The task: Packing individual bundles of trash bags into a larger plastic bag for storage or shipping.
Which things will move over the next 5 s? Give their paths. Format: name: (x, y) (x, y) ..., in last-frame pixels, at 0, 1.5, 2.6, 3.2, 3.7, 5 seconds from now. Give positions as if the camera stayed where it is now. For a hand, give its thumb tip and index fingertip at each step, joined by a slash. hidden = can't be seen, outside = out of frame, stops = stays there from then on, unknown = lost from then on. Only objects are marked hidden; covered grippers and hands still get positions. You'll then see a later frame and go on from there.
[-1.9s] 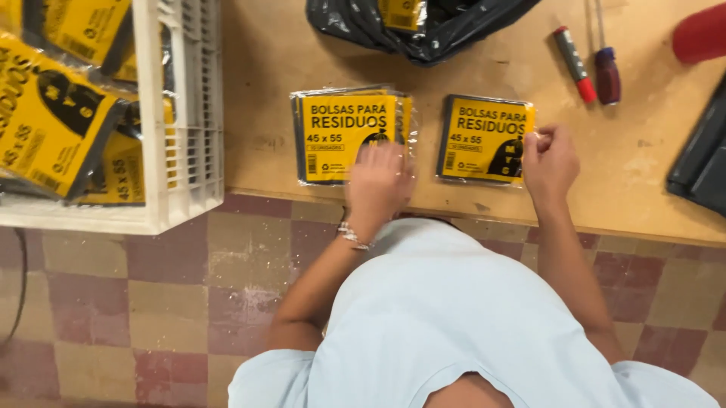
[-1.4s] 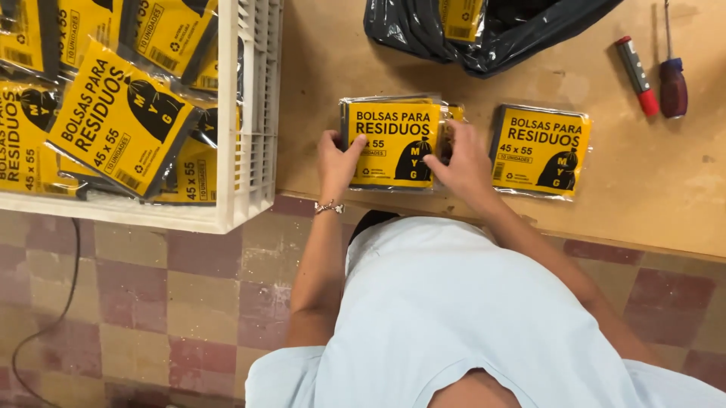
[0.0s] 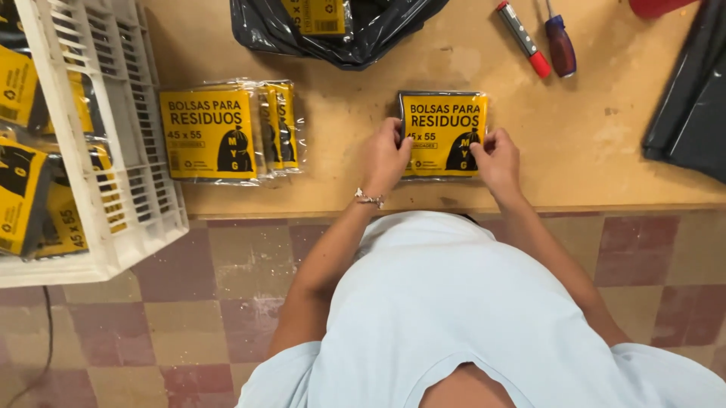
yellow trash bag packet: (209, 134) (209, 134) (280, 153) (308, 145) (431, 139) (425, 137)
yellow trash bag packet: hidden hidden hidden (254, 142) (287, 142) (316, 138)
left hand: (410, 140)/(401, 128) (311, 148)/(300, 146) (249, 158)/(225, 151) (279, 147)/(274, 149) (385, 124)/(373, 110) (284, 141)/(261, 121)
right hand: (475, 144)/(483, 142) (479, 132)/(491, 129) (303, 148)/(313, 137) (337, 140)/(338, 109) (467, 133)/(473, 137) (358, 133)/(364, 130)

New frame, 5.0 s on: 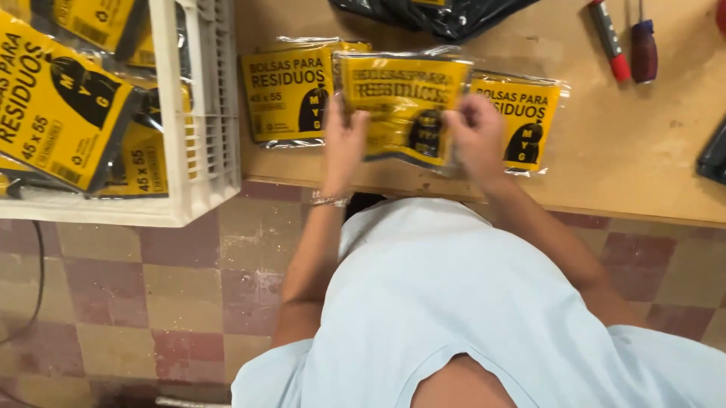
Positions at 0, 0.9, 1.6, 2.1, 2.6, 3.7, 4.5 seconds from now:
yellow trash bag packet: (403, 110) (514, 120) hidden hidden hidden hidden hidden
yellow trash bag packet: (289, 94) (302, 88) (503, 124) (519, 123) (516, 126) hidden hidden
stack of yellow trash bag packets: hidden hidden (331, 90) (337, 85) (321, 91) (523, 126) (531, 131)
left hand: (369, 109)/(345, 86) (341, 110)/(336, 109) (467, 128)/(450, 107) (375, 89)/(345, 94) (302, 93)/(268, 89) (499, 117)/(446, 106) (482, 140)/(478, 84)
right hand: (444, 111)/(452, 109) (356, 96)/(364, 80) (562, 112)/(550, 113) (546, 117)/(588, 101) (342, 133)/(351, 102) (527, 120)/(542, 118) (528, 137)/(541, 103)

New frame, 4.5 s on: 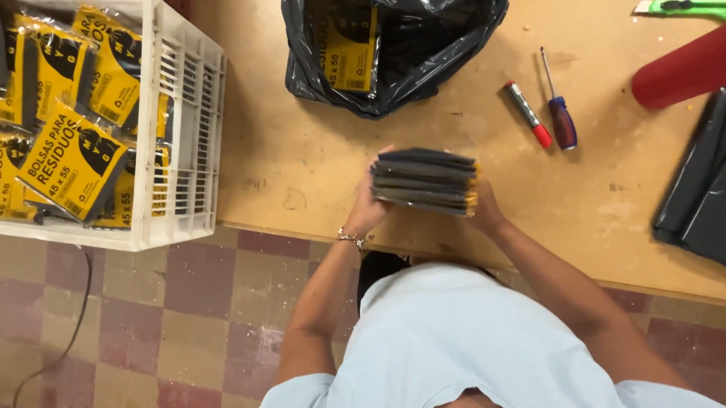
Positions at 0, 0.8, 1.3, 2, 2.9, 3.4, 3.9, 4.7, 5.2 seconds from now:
stack of yellow trash bag packets: (423, 181) (418, 146) (422, 13) (418, 34) (400, 33) (388, 38) (368, 46) (371, 17) (371, 17)
large black plastic bag: (388, 51) (388, 51) (388, 51) (359, 43) (379, 34) (374, 8) (348, 27) (373, 29) (389, 30)
left hand: (400, 191)/(388, 144) (417, 162)/(392, 153) (425, 16)/(409, 50) (413, 113)/(417, 110) (402, 80)/(409, 95) (381, 39)/(392, 28) (404, 51)/(403, 28) (334, 65)/(336, 64) unknown
right hand: (438, 189)/(449, 160) (431, 165)/(423, 117) (432, 8)/(441, 16) (421, 45)/(436, 37) outside outside unknown

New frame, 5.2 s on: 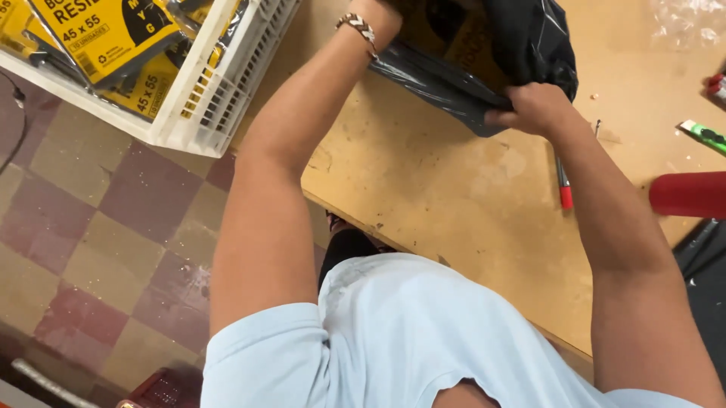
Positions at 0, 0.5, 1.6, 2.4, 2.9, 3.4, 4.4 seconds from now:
large black plastic bag: (476, 59) (476, 53) (440, 70) stops
right hand: (490, 124)/(519, 113) (533, 100)/(538, 94) (252, 49)/outside outside unknown

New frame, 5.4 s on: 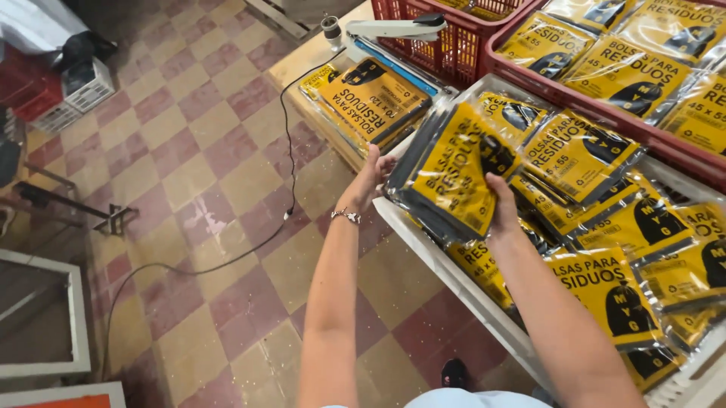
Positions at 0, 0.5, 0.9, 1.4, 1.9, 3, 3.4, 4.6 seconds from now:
bunch of yellow trash bag packets: (454, 172) (517, 249) outside outside outside outside outside outside
left hand: (372, 140)/(400, 155) (421, 305)/(435, 254) outside outside outside outside outside outside
right hand: (486, 172)/(468, 171) (577, 261)/(548, 248) outside outside outside outside outside outside

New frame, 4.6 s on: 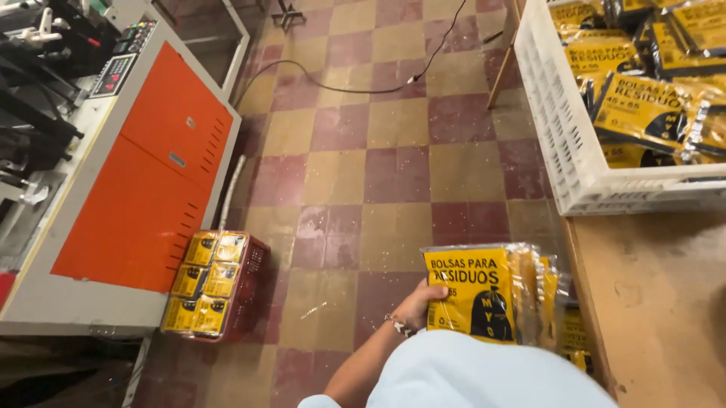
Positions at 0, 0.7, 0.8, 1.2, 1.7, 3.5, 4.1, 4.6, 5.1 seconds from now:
bunch of yellow trash bag packets: (485, 295) (518, 309) (518, 307) (595, 374) outside outside outside outside outside
left hand: (456, 291)/(452, 280) (491, 298)/(489, 293) (494, 295)/(493, 293) (607, 363)/(598, 339) outside outside outside unknown
right hand: (706, 184)/(679, 160) (554, 319)/(562, 305) (553, 321)/(561, 307) (605, 388)/(619, 402) outside unknown

